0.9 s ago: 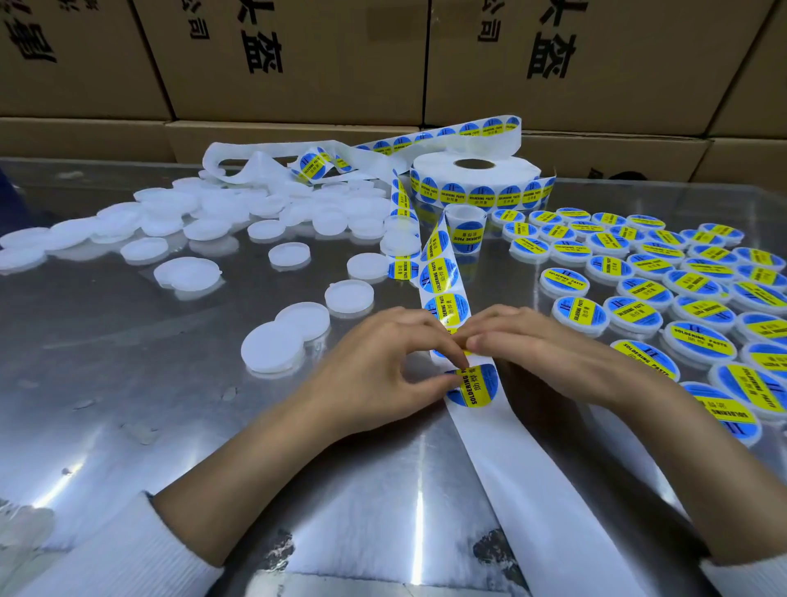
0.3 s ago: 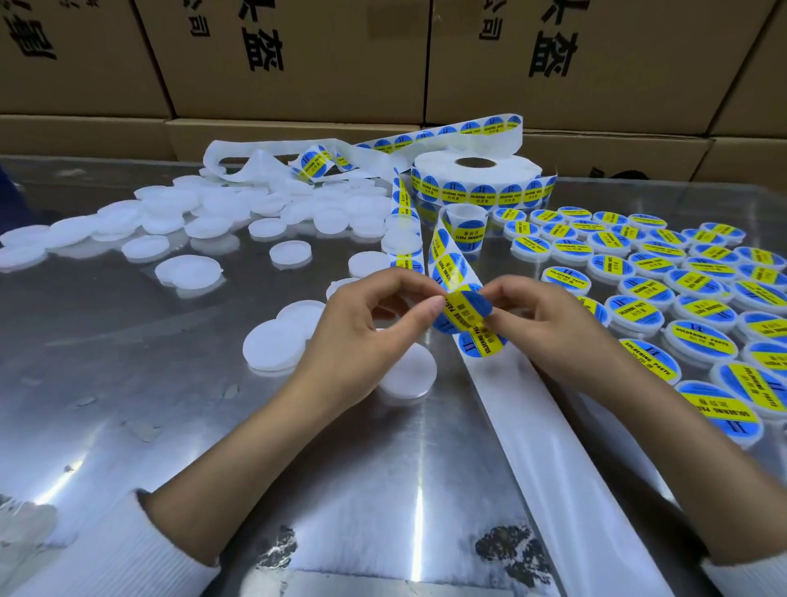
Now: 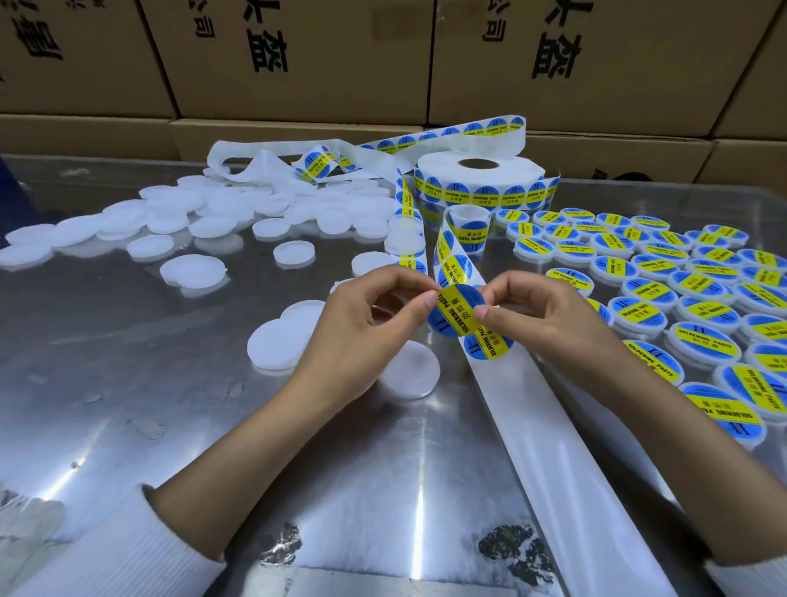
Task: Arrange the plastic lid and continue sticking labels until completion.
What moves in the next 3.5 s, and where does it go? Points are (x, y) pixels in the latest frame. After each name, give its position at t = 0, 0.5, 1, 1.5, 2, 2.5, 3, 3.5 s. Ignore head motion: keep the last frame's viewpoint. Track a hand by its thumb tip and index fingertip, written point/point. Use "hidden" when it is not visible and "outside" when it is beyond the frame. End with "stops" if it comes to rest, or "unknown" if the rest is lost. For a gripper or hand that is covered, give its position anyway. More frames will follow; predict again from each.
round blue and yellow label: (456, 310) (466, 286) (441, 324) (439, 329) (441, 330) (436, 325) (462, 326) (488, 334)
round white plastic lid: (409, 370) (403, 362) (428, 328) (434, 332) (438, 333) (434, 328) (462, 331) (487, 337)
left hand: (434, 297)/(443, 289) (421, 404)/(410, 336) (449, 366)/(437, 287) (460, 370)/(444, 300) (466, 371)/(444, 301) (467, 360)/(439, 298) (487, 377)/(458, 304) (491, 355)/(491, 296)
right hand: (468, 310)/(477, 315) (482, 287)/(485, 298) (461, 320)/(461, 336) (457, 326)/(460, 341) (446, 328)/(469, 338) (434, 332)/(461, 335) (425, 311)/(471, 370) (491, 265)/(462, 327)

